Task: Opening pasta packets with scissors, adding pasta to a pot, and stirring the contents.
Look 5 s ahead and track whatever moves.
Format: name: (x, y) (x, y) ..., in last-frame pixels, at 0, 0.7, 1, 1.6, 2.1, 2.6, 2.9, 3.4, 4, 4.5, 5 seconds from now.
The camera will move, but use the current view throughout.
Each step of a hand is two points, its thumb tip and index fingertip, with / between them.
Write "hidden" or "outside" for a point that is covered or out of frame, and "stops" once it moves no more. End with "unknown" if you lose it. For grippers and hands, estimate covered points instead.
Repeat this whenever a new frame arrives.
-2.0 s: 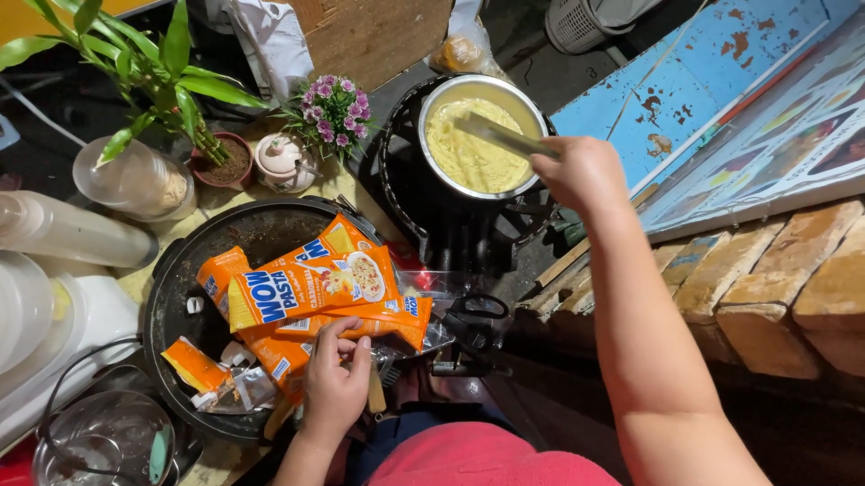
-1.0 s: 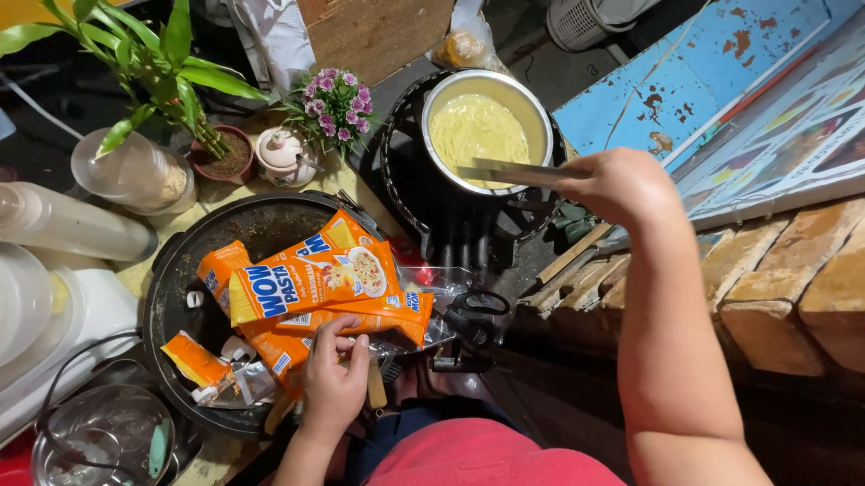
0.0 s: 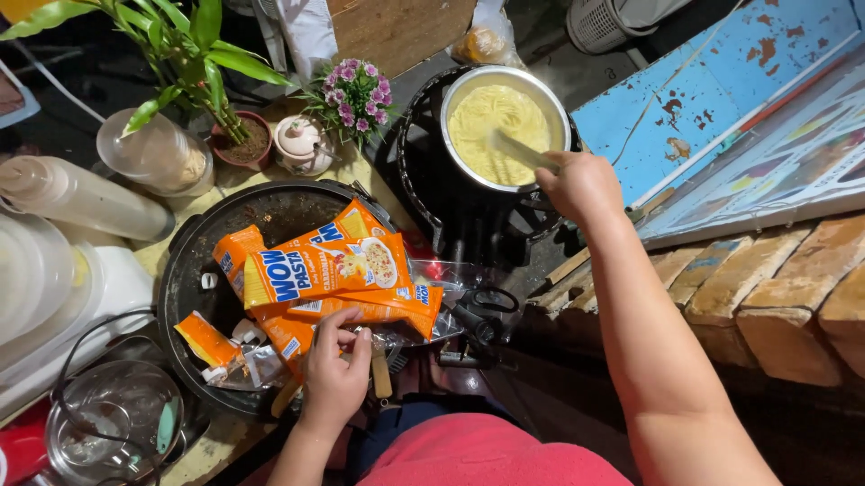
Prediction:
metal tongs: (522, 151) (525, 156) (530, 161) (487, 166) (488, 139) (503, 142) (499, 147) (485, 144) (476, 137) (486, 155) (501, 169)
left hand: (366, 334)/(357, 313) (370, 333)/(363, 312) (373, 331)/(366, 310) (506, 164)/(500, 188) (467, 169)/(460, 165) (457, 162)/(457, 177) (480, 163)/(460, 172) (458, 153)/(433, 159) (442, 155)/(441, 162) (452, 168)/(438, 185) (456, 185)/(452, 201)
right hand: (542, 172)/(539, 161) (557, 175)/(557, 165) (556, 180)/(556, 172) (479, 202)/(483, 187) (503, 276)/(505, 230) (507, 340)/(494, 308) (514, 343)/(499, 313) (517, 341)/(502, 314) (517, 346)/(501, 319) (508, 344)/(493, 320) (506, 341)/(490, 318)

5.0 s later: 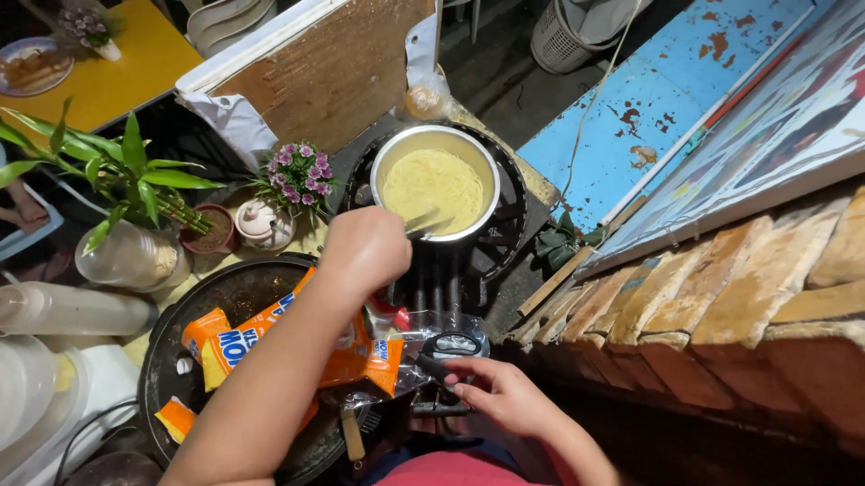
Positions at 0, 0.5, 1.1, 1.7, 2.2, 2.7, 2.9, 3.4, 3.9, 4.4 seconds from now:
metal tongs: (424, 224) (433, 212) (437, 212) (414, 193) (427, 180) (416, 195) (404, 182) (406, 195) (398, 182) (406, 197)
left hand: (382, 247)/(385, 261) (404, 242)/(411, 244) (409, 234)/(403, 237) (401, 209)/(389, 223) (411, 199)/(403, 204) (381, 208)/(375, 213) (374, 200)/(373, 206) (370, 215)/(375, 227) (382, 196)/(377, 202) (379, 214)/(373, 221)
right hand: (459, 388)/(444, 365) (444, 361)/(433, 337) (454, 375)/(440, 350) (462, 383)/(448, 357) (456, 382)/(443, 358) (469, 378)/(455, 356) stops

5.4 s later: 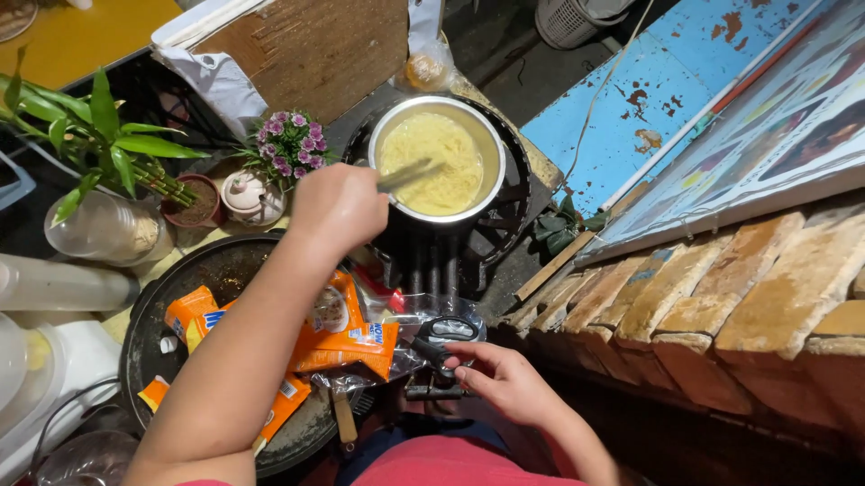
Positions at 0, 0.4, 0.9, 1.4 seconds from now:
metal tongs: (406, 175) (425, 192) (403, 175) (404, 203)
left hand: (380, 195)/(368, 201) (396, 207)/(387, 213) (366, 207)/(375, 207) (360, 179)/(337, 139)
right hand: (459, 372)/(445, 348) (455, 372)/(442, 350) (457, 376)/(444, 354) (549, 419)/(526, 399)

